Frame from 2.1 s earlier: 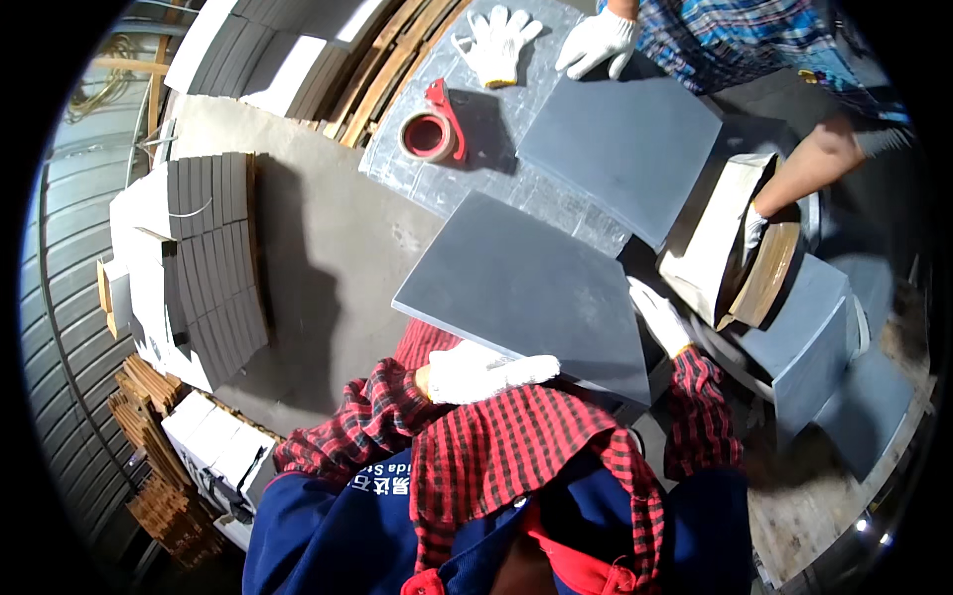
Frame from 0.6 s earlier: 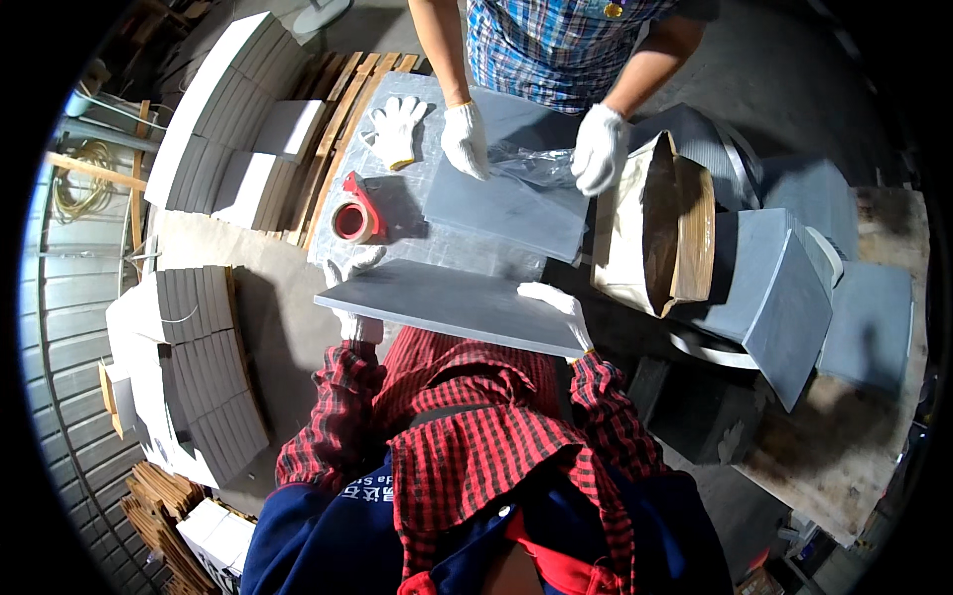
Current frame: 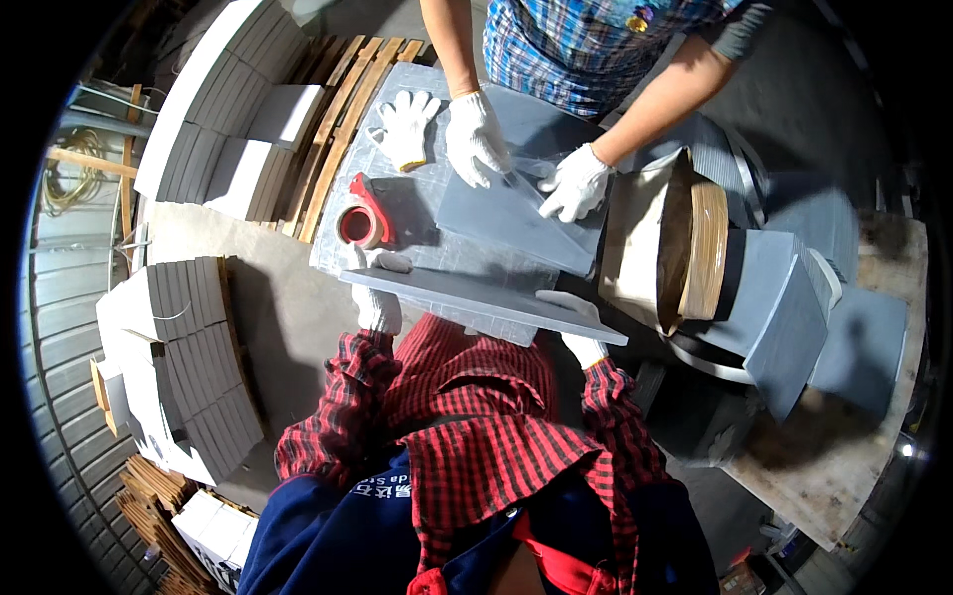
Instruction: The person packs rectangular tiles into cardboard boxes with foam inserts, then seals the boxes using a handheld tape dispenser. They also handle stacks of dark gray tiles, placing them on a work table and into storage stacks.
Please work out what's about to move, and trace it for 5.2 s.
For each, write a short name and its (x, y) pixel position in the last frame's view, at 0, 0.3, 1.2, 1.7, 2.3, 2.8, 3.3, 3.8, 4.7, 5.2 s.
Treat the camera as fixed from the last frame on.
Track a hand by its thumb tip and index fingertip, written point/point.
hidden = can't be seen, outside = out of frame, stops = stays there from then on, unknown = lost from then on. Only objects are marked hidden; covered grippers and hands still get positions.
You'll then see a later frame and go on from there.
gray stone tile: (484, 302) (522, 305) (601, 373) (607, 364) (580, 258) (550, 167) (546, 175) (539, 173) (559, 155) (577, 201)
left hand: (349, 252)/(398, 269) (389, 224)/(414, 230) (520, 193)/(513, 171) (501, 239)/(514, 212) (460, 257)/(480, 234) (460, 261)/(476, 245) (455, 275)/(459, 252) (469, 192)/(444, 178) (480, 174)/(459, 166) (498, 197)/(483, 166)
right hand: (551, 309)/(542, 298) (566, 375)/(568, 354) (597, 457)/(602, 439) (607, 450)/(607, 438) (626, 314)/(620, 315) (604, 186)/(595, 195) (602, 193)/(592, 197) (594, 192)/(600, 193) (595, 214)/(609, 220) (601, 276)/(624, 277)

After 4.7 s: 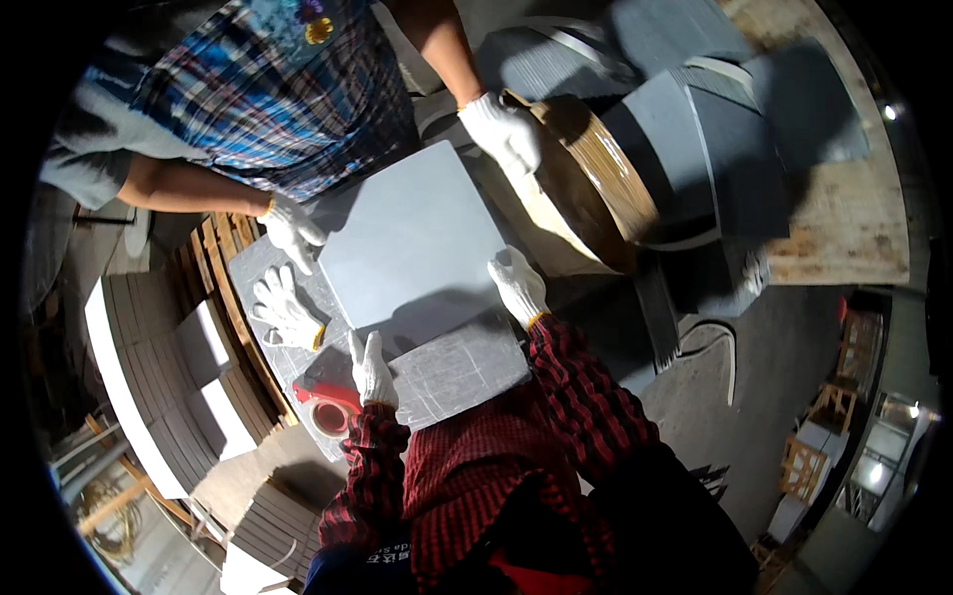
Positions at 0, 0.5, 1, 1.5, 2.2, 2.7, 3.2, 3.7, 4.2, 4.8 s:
gray stone tile: (414, 245) (465, 271) (465, 271) (465, 271) (465, 271) hidden hidden hidden hidden hidden
loose white work glove: hidden (750, 266) (750, 266) (750, 266) (750, 266) (750, 266) (723, 281) (684, 266) (750, 331) (744, 287)
left hand: (373, 333)/(354, 329) (404, 348)/(369, 331) (643, 491)/(635, 484) (631, 430)/(625, 423) (642, 365)/(634, 351) (636, 362)/(630, 354) stops
right hand: (491, 264)/(507, 250) (542, 316)/(562, 295) (644, 523)/(649, 518) (683, 471)/(681, 463) (753, 323)/(757, 306) (747, 288)/(744, 282) (719, 306)/(714, 301) (691, 292)/(690, 287) (744, 347)/(741, 347) (738, 299)/(736, 297)

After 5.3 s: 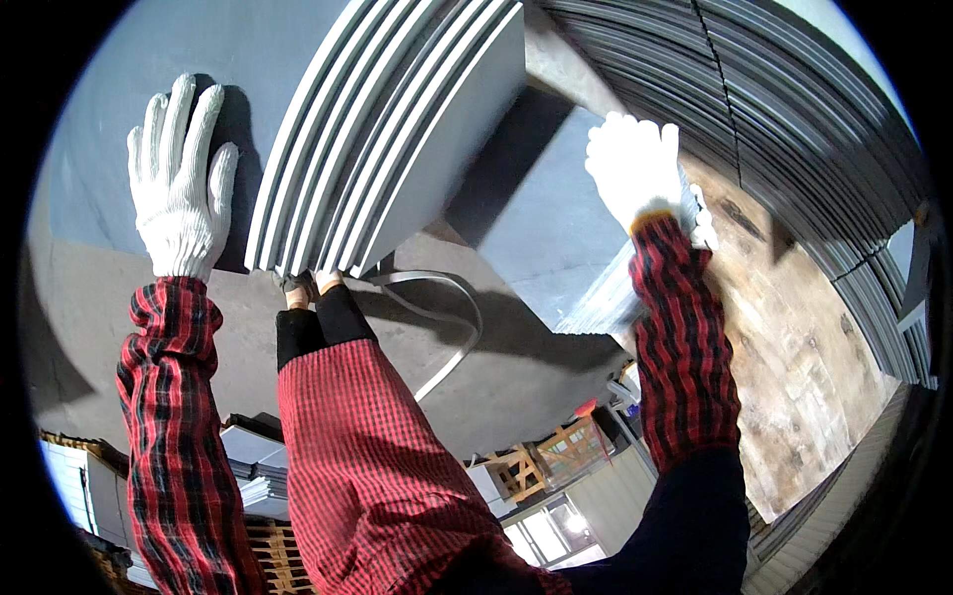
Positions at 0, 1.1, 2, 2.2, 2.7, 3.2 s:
loose white work glove: (622, 146) (662, 275) stops
dark gray stone tile: (548, 208) (548, 208) (562, 193) (564, 195) (565, 199) (555, 194)
right hand: (601, 155)/(610, 146) (589, 247)/(642, 234) (581, 242)/(636, 222) (583, 242)/(634, 228) (589, 241)/(636, 238) (568, 240)/(626, 227)

